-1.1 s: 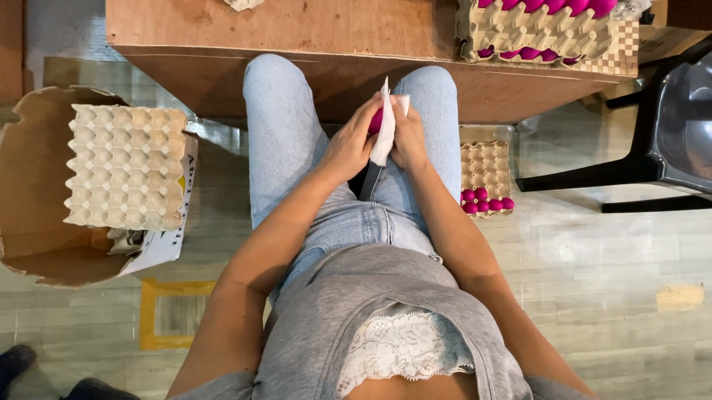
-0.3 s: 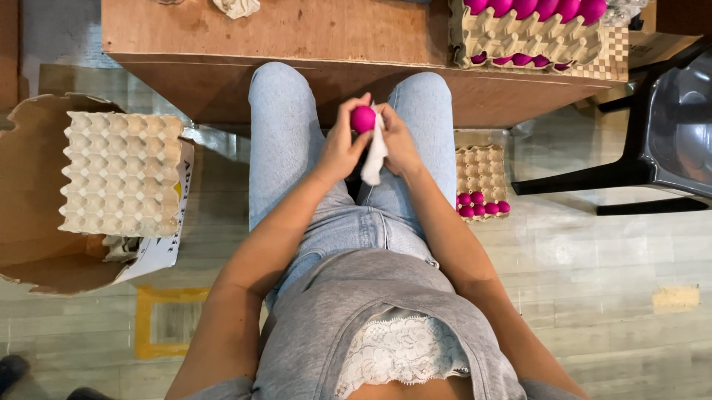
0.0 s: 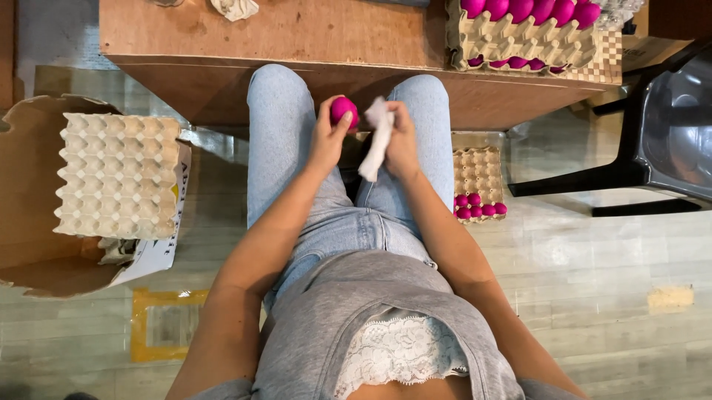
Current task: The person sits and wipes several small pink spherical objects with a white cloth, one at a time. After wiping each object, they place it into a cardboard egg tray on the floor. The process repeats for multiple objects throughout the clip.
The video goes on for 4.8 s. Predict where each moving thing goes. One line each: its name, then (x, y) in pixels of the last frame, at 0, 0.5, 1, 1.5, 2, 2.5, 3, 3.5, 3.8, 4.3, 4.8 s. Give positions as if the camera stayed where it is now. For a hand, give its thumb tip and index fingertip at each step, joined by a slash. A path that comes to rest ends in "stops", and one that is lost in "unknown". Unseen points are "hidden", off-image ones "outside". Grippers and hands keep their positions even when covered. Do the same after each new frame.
white cloth: (376, 140) (369, 140) (370, 171) (370, 163) (374, 167) (424, 104) (465, 82) (423, 85) (359, 111) (370, 109) (427, 109)
pink egg: (344, 111) (357, 123) (370, 122) (360, 120) (368, 124) (447, 51) (477, 21) (475, 24) (475, 24) hidden hidden
left hand: (349, 113)/(342, 98) (363, 128)/(360, 103) (368, 139)/(368, 100) (364, 124)/(362, 105) (361, 114)/(374, 108) (352, 118)/(359, 114) (366, 132)/(368, 127) (367, 119)/(368, 113) (356, 116)/(351, 111) (355, 117)/(349, 106) (334, 108)/(341, 106)
right hand: (376, 123)/(379, 107) (363, 122)/(368, 112) (377, 106)/(363, 102) (379, 109)/(366, 116) (364, 115)/(360, 130) (441, 44)/(441, 46) (466, 20)/(495, 20) (441, 30)/(435, 28) (375, 74)/(365, 67) (374, 113)/(374, 102) (445, 103)/(447, 97)

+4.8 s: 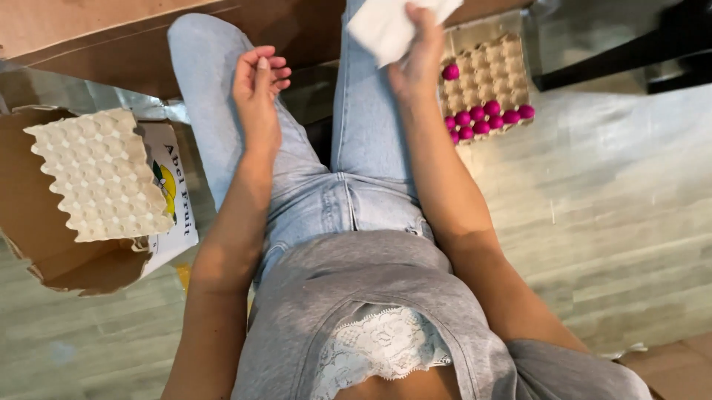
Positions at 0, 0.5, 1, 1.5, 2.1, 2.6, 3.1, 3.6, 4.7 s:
white cloth: (389, 22) (487, 115) (463, 144) (459, 107) (454, 103) (456, 103) (456, 101) (481, 90) (242, 68)
pink egg: (448, 123) (448, 123) (448, 123) hidden hidden hidden hidden (469, 95) (262, 92)
left hand: (262, 60)/(272, 54) (325, 18)/(334, 15) (417, 4)/(423, 12) (418, 22)/(422, 21) (416, 22)/(416, 23) (414, 25)/(413, 27) (416, 24)/(415, 25) (423, 25)/(421, 26) (270, 99)/(249, 81)
right hand: (409, 8)/outside (492, 110)/(496, 106) (473, 135)/(475, 139) (447, 114)/(455, 110) (442, 120)/(456, 103) (440, 120)/(452, 102) (439, 116)/(446, 102) (471, 87)/(486, 80) (251, 55)/(256, 62)

